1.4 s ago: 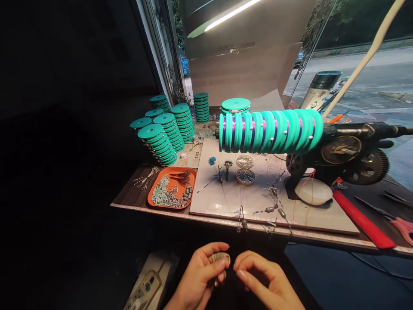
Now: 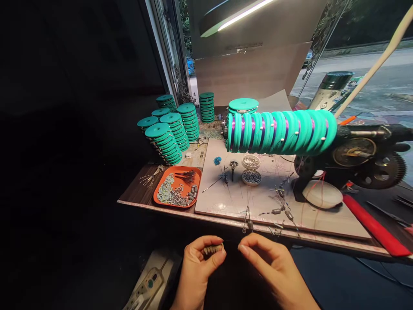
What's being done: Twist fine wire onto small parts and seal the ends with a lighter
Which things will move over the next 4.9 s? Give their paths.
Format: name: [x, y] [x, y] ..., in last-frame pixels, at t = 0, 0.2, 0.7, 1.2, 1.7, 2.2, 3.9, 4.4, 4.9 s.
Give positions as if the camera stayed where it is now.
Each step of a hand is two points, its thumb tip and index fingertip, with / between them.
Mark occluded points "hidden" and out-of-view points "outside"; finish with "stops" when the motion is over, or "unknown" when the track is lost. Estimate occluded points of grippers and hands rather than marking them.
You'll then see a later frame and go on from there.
small teal tube on fine wire: hidden hidden hidden hidden [232, 253] [232, 254] hidden [303, 249] [352, 257]
left hand: [228, 251]/[222, 242] [226, 255]/[220, 243] [214, 243]/[211, 231] [222, 254]/[225, 232] [225, 256]/[228, 241] [229, 253]/[231, 259] unknown
right hand: [239, 249]/[240, 259] [236, 239]/[233, 245] [229, 212]/[224, 211] [228, 255]/[222, 257] [238, 247]/[235, 254] [236, 250]/[234, 257] [389, 240]/[369, 231] [364, 176]/[357, 174] unknown

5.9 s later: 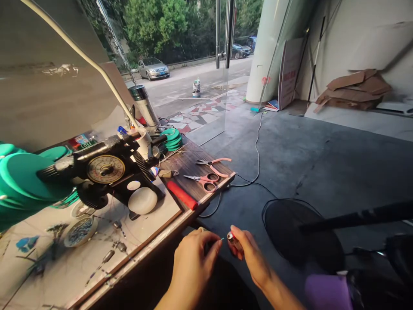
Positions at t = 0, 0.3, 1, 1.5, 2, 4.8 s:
lighter with red button: [233, 243] [234, 242] [230, 243] [239, 239] [239, 237] [243, 231]
left hand: [219, 241]/[224, 247] [219, 240]/[224, 246] [219, 241]/[222, 248] [218, 240]/[222, 242] [219, 244]/[221, 240] [227, 237]/[226, 239]
right hand: [231, 225]/[236, 250] [231, 225]/[238, 250] [227, 227]/[234, 251] [229, 232]/[229, 247] [224, 239]/[223, 245] [232, 226]/[230, 231]

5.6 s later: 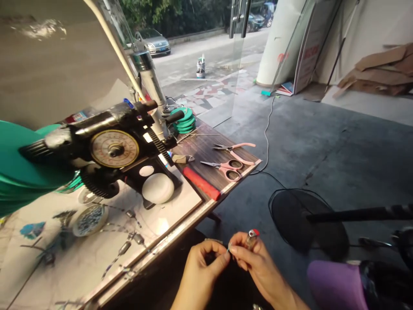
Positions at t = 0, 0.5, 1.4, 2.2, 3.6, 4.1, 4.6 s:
lighter with red button: [251, 240] [256, 245] [252, 235] [248, 246] [253, 239] [241, 243] [248, 250]
small teal tube on fine wire: [228, 251] [230, 249] [232, 242] [234, 246] [235, 247] [232, 253] hidden
left hand: [232, 251]/[230, 261] [234, 248]/[233, 259] [231, 244]/[229, 253] [230, 248]/[231, 258] [232, 251]/[231, 250] [231, 247]/[233, 255] [227, 257]/[230, 232]
right hand: [228, 246]/[230, 253] [229, 246]/[230, 251] [248, 228]/[238, 242] [244, 228]/[254, 260] [239, 241]/[235, 247] [235, 247]/[235, 262] [229, 249]/[234, 258]

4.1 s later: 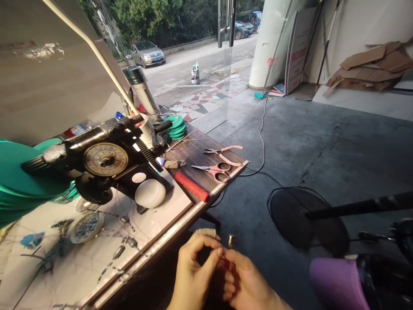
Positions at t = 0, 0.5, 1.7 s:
lighter with red button: [231, 243] [238, 249] [234, 249]
left hand: [221, 247]/[222, 254] [219, 256]/[221, 233] [218, 245]/[220, 252]
right hand: [224, 246]/[226, 262] [220, 249]/[226, 257] [232, 232]/[233, 257]

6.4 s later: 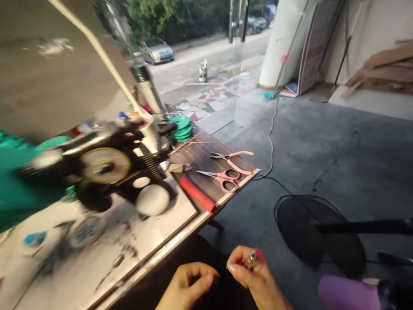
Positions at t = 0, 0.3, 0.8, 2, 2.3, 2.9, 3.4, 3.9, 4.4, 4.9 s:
lighter with red button: [254, 259] outside outside [223, 289] [218, 294] [223, 301] [228, 295] [220, 301] [221, 296] [222, 292]
small teal tube on fine wire: hidden outside outside [194, 306] outside outside outside [189, 309] [191, 307] [193, 305]
right hand: [228, 263]/[230, 270] outside outside/[189, 309] [196, 296]/[200, 304] [192, 303]/outside [192, 305]/outside [198, 295]/[202, 306] [191, 304]/outside [193, 297]/outside [197, 294]/[201, 308]

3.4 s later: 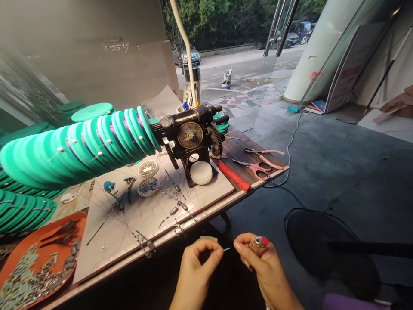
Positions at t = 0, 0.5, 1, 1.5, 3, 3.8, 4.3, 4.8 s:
lighter with red button: [259, 245] [252, 248] [252, 246] [253, 244] [240, 250] [236, 250] [237, 250] [245, 244]
left hand: [224, 248]/[224, 254] [225, 248]/[225, 255] [227, 248]/[225, 257] [228, 247]/[227, 253] [230, 242]/[227, 254] [230, 241]/[227, 255] [230, 242]/[227, 256] [226, 243]/[226, 256]
right hand: [234, 241]/[235, 253] [228, 246]/[229, 258] [229, 242]/[231, 255] [232, 241]/[233, 254] [240, 233]/[238, 260] [237, 233]/[234, 259] [237, 234]/[235, 259] [227, 245]/[225, 241]

